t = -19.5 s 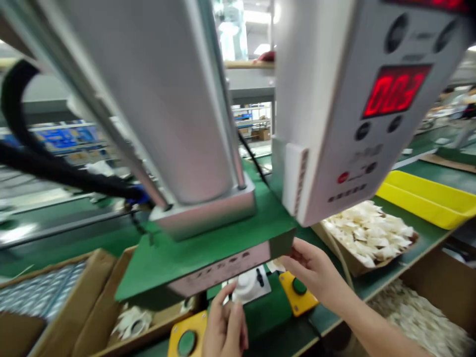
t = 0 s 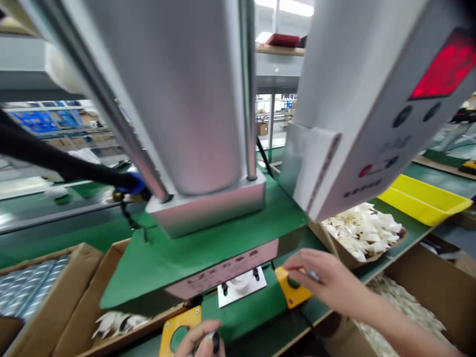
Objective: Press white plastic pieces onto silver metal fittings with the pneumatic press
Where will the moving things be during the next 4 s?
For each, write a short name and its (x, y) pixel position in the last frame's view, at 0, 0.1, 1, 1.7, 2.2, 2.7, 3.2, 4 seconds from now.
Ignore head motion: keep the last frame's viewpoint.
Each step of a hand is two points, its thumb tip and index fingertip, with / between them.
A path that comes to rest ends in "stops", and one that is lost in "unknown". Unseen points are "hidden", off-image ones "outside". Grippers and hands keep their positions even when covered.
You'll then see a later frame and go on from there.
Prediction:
bunch of silver metal fittings: hidden hidden (219, 329) outside outside outside outside outside
white plastic piece: hidden hidden hidden (284, 267) (239, 284) stops
right hand: (292, 273)/(285, 272) (327, 232)/(322, 230) (333, 226)/(331, 221) (295, 272)/(284, 258) (246, 272)/(239, 275) (244, 278)/(243, 283) (259, 295)/(249, 277) (306, 301)/(297, 281)

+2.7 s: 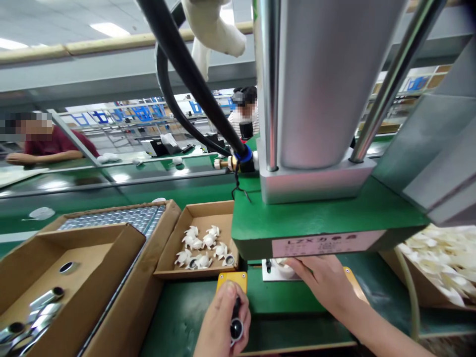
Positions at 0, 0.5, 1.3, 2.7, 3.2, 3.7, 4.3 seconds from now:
bunch of silver metal fittings: (236, 321) (233, 334) (225, 318) hidden (286, 269) (288, 278) (234, 312)
left hand: (238, 282)/(242, 306) (240, 289)/(242, 291) (231, 306)/(230, 291) unknown
right hand: (291, 259)/(288, 263) (303, 280)/(295, 260) (354, 307)/(345, 283) (435, 257)/(424, 246) unknown

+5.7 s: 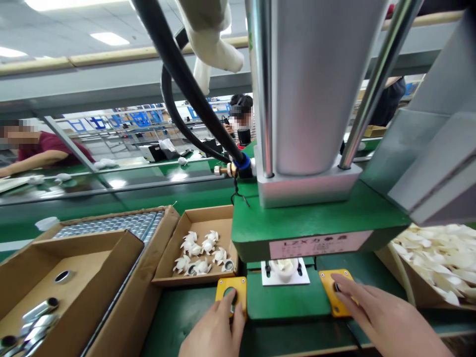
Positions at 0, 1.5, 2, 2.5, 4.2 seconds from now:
bunch of silver metal fittings: hidden hidden (289, 268) (248, 290) (221, 317)
right hand: (349, 303)/(334, 280) (424, 236)/(406, 231) (418, 231)/(418, 241) (401, 239)/(403, 238) (348, 299)/(337, 278)

